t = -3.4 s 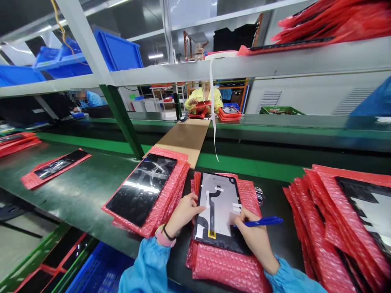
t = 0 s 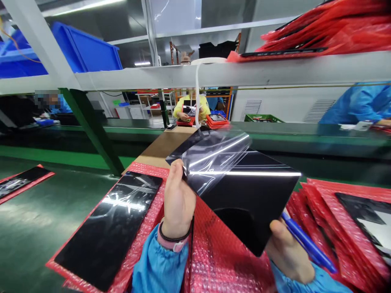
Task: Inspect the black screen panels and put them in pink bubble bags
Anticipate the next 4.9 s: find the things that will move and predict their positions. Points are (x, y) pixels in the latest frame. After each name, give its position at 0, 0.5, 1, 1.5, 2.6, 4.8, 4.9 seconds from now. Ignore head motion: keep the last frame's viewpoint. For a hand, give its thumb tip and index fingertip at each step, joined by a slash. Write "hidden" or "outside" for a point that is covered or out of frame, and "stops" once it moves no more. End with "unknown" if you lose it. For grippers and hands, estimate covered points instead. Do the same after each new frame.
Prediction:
black screen panel: (235, 186) (223, 178) (214, 189) (205, 194) (217, 195) (275, 234) (265, 231)
blue pen: (307, 243) (280, 255) (313, 267) (306, 266) (260, 246) (347, 219) (335, 213)
left hand: (180, 165)/(181, 160) (168, 160)/(169, 158) (171, 160)/(173, 163) (170, 160)/(169, 166) (183, 177)/(187, 181) (257, 237)/(249, 182) (255, 238)/(235, 172)
right hand: (270, 218)/(254, 184) (242, 241)/(237, 185) (253, 223)/(244, 210) (261, 246)/(250, 247) (233, 225)/(274, 206) (298, 189)/(308, 186) (290, 188)/(299, 181)

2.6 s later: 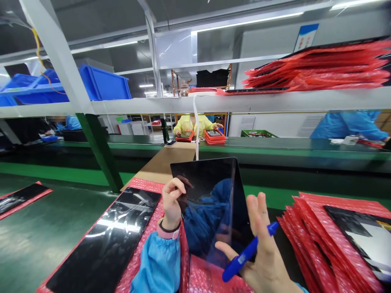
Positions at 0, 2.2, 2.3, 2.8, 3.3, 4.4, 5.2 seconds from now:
black screen panel: (211, 208) (264, 244) (257, 242) (246, 243) (259, 252) outside (224, 282)
blue pen: (247, 254) (323, 228) (316, 224) (317, 223) (318, 223) (265, 249) (269, 230)
pink bubble bag: (208, 278) (208, 278) (208, 278) (208, 278) (208, 278) outside (226, 289)
left hand: (181, 191)/(184, 195) (244, 245)/(235, 194) (240, 243)/(225, 186) (214, 199)/(211, 175) (214, 198)/(212, 175) outside/(185, 285) outside
right hand: (226, 238)/(254, 214) (281, 201)/(291, 199) (276, 200)/(285, 194) unknown

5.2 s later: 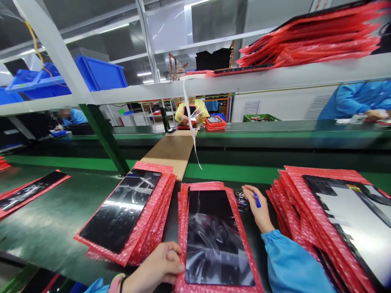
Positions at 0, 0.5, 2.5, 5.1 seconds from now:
black screen panel: (215, 236) (215, 231) (129, 203) (180, 147)
blue pen: (257, 199) (259, 202) (264, 263) hidden
pink bubble bag: (214, 236) (213, 234) (127, 208) (179, 150)
stack of glossy panels and pink bubble bags: (128, 214) (128, 214) (128, 214) (176, 154)
left hand: (187, 268)/(182, 255) (196, 229)/(196, 226) (107, 194)/(115, 210) (164, 152)/(168, 153)
right hand: (245, 188)/(244, 186) (246, 191)/(244, 188) (268, 253)/(252, 240) (183, 133)/(182, 135)

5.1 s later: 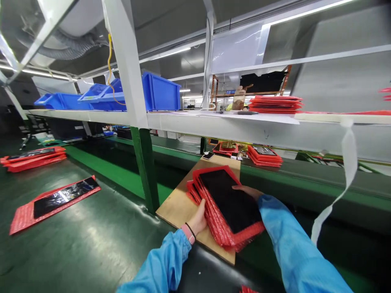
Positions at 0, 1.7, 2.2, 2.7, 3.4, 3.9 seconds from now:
black screen panel: (231, 198) (222, 168) (224, 168) stops
pink bubble bag: (230, 203) (222, 171) hidden hidden hidden hidden
stack of glossy panels and pink bubble bags: (225, 208) (219, 176) (222, 178) (227, 181) stops
left hand: (207, 199)/(211, 200) (212, 166)/(203, 171) unknown

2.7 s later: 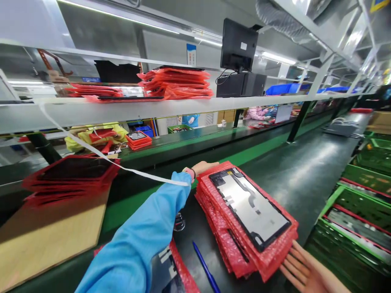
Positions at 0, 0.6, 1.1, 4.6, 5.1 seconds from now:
stack of silver-backed panels and pink bubble bags: (246, 210) (256, 213) (260, 215) (156, 281) (153, 290)
black screen panel: (248, 205) (254, 209) (260, 211) (157, 267) (148, 277)
left hand: (216, 167)/(214, 170) (235, 176)/(225, 180) (242, 177)/(231, 181) unknown
right hand: (286, 247)/(284, 241) (275, 240)/(271, 233) (278, 237)/(277, 226) (110, 225)/(113, 227) (160, 230)/(168, 213)

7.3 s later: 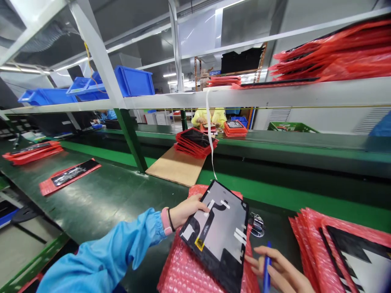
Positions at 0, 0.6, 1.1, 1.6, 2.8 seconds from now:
blue pen: hidden (278, 216) (254, 194) (265, 210) (284, 227)
black screen panel: (218, 233) (232, 194) (222, 188) (220, 187) (223, 193)
left hand: (210, 214)/(215, 204) (209, 174)/(212, 170) (198, 166)/(203, 165) (205, 181)/(204, 169) (205, 186)/(204, 175)

